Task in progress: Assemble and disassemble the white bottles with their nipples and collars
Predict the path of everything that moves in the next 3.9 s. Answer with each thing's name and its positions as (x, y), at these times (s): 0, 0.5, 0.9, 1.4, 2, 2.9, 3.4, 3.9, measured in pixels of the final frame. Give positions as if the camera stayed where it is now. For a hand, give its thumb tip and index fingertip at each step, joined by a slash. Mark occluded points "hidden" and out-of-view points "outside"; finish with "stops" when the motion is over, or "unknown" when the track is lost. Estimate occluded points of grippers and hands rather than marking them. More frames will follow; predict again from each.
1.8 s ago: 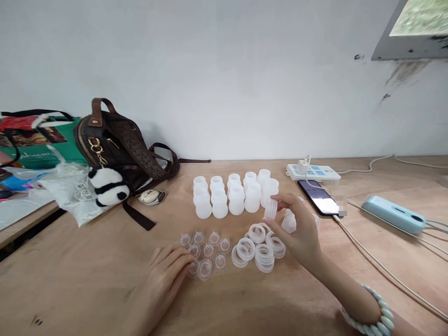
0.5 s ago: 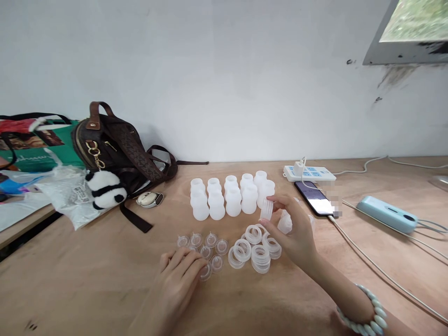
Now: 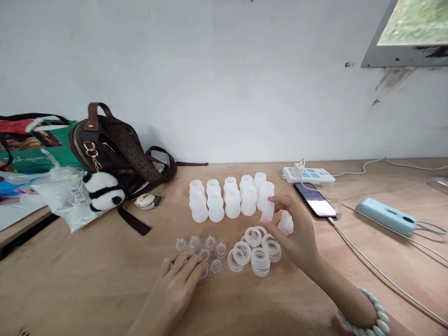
white threaded collar: (268, 210) (260, 216) (258, 220) (261, 222) (261, 221) (261, 224) (258, 235) (258, 235)
left hand: (189, 266)/(205, 268) (198, 253)/(210, 244) (253, 269)/(258, 265) (267, 267)/(268, 263) (258, 262)/(267, 261) (244, 245)/(260, 241) (227, 228)/(241, 228) (165, 198)/(172, 198)
right hand: (264, 216)/(269, 202) (273, 217)/(257, 215) (270, 221)/(254, 217) (272, 221)/(259, 223) (272, 220)/(258, 222) (269, 227)/(256, 223) (264, 237)/(252, 225) (290, 193)/(286, 195)

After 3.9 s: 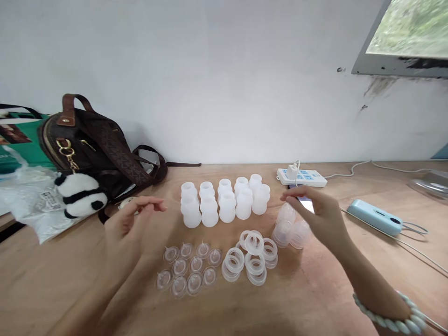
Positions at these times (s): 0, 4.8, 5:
left hand: (152, 204)/(160, 204) (183, 220)/(181, 224) (181, 221)/(179, 225)

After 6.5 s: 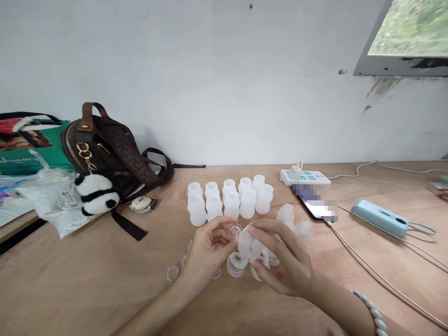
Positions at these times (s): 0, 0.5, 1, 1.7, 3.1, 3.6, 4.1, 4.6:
white threaded collar: (249, 243) (245, 238) (244, 242) (239, 251) (248, 248) (249, 246) (247, 237) (253, 242)
clear silicone nipple: (235, 233) (241, 238) (242, 241) (246, 250) (258, 249) (260, 247) (256, 239) (257, 238)
white bottle body: (197, 212) (197, 212) (197, 212) (197, 212) (197, 210) (194, 208) (219, 237) (229, 245)
left hand: (243, 242)/(239, 225) (242, 250)/(246, 223) (242, 250)/(246, 228) (253, 265)/(243, 241) (202, 210)/(191, 196) (203, 209)/(192, 190) (229, 248)/(229, 228) (240, 259)/(240, 232)
right hand: (256, 255)/(248, 232) (246, 248)/(238, 226) (244, 246)/(255, 251) (247, 247)/(258, 263) (247, 255)/(244, 235) (249, 254)/(247, 232) (255, 241)/(246, 230) (250, 234)/(251, 225)

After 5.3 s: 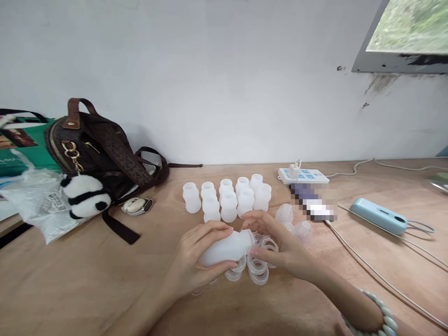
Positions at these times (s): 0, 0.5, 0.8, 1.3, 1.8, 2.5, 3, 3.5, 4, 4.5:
white threaded collar: (247, 242) (248, 245) (247, 242) (253, 249) (251, 251) (234, 225) (245, 244) (248, 254) (202, 193) (189, 201)
clear silicone nipple: (257, 240) (257, 240) (258, 241) (261, 245) (263, 249) (245, 220) (260, 241) (264, 253) (206, 182) (189, 193)
white bottle body: (223, 249) (223, 254) (220, 249) (229, 255) (227, 257) (206, 239) (215, 252) (219, 258) (175, 214) (188, 217)
clear dome cap: (285, 213) (285, 213) (285, 213) (285, 213) (285, 213) (294, 200) (266, 240) (267, 253) (209, 181) (189, 191)
left hand: (239, 263)/(236, 234) (238, 264)/(237, 237) (239, 264)/(235, 233) (228, 269)/(242, 256) (232, 271)/(238, 248) (227, 241)/(222, 221) (241, 268)/(236, 236) (246, 276)/(241, 240) (205, 217)/(198, 196) (200, 220)/(193, 213)
right hand: (247, 249)/(241, 222) (246, 242)/(250, 242) (247, 260)/(243, 233) (244, 232)/(259, 255) (245, 251)/(252, 249) (286, 195)/(292, 200) (259, 245)/(253, 235) (244, 271)/(241, 246) (266, 241)/(261, 208) (262, 226)/(259, 211)

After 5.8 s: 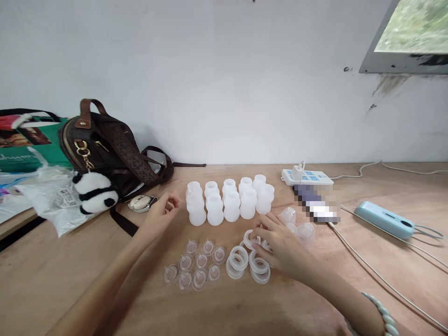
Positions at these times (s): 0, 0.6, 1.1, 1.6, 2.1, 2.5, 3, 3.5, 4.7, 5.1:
clear silicone nipple: (191, 246) (191, 246) (209, 227) (240, 240) (237, 243) (243, 251) (245, 250) (262, 253) (267, 235) (257, 246)
white threaded collar: (239, 258) (238, 259) (247, 242) (251, 243) (239, 243) (237, 251) (233, 252) (249, 252) (255, 235) (246, 244)
white bottle body: (193, 186) (193, 186) (193, 186) (193, 186) (193, 186) (193, 186) (193, 186) (193, 186) (211, 229) (217, 247)
left hand: (182, 208)/(182, 206) (192, 245)/(198, 246) (210, 231)/(209, 222) (242, 248)/(237, 231) (241, 251)/(241, 237) (249, 267)/(244, 247) (246, 269)/(235, 243) (229, 237)/(222, 218) (213, 235)/(214, 215) (220, 242)/(219, 237)
right hand: (254, 240)/(253, 246) (246, 265)/(244, 264) (253, 252)/(251, 244) (244, 253)/(245, 236) (246, 247)/(252, 257) (247, 249)/(256, 266) (253, 247)/(266, 266) (245, 264)/(245, 242) (252, 243)/(255, 221) (255, 249)/(243, 239)

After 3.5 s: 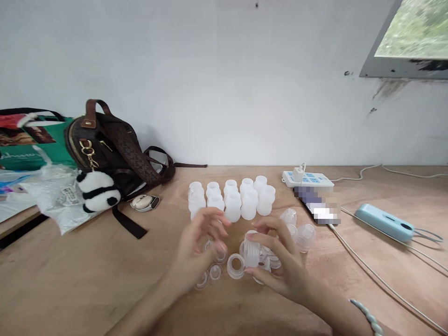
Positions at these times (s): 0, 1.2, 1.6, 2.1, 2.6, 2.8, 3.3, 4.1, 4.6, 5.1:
clear silicone nipple: (264, 252) (268, 235) (259, 246) (261, 233) (261, 237) (260, 239) (268, 253) (258, 229) (253, 223) (261, 237)
white threaded collar: (252, 250) (257, 234) (250, 243) (249, 236) (253, 247) (249, 240) (257, 255) (247, 233) (243, 228) (249, 241)
white bottle body: (195, 187) (213, 228) (219, 246) (220, 243) (224, 254) (220, 248) (228, 262) (218, 246) (214, 239) (218, 247)
clear dome cap: (288, 217) (288, 217) (288, 217) (288, 217) (288, 217) (288, 217) (288, 217) (288, 217) (285, 208) (262, 236)
left hand: (231, 236)/(224, 217) (215, 234)/(217, 215) (222, 241)/(221, 236) (226, 247)/(223, 234) (231, 260)/(230, 246) (227, 243)/(221, 238) (233, 270)/(235, 258) (227, 252)/(223, 238) (223, 245)/(216, 232) (227, 254)/(220, 239)
right hand: (247, 263)/(247, 241) (254, 242)/(257, 221) (257, 249)/(246, 238) (250, 242)/(250, 223) (255, 234)/(259, 255) (256, 260)/(257, 203) (250, 252)/(258, 257) (285, 202)/(292, 206) (292, 201)/(285, 199) (266, 239)/(257, 228)

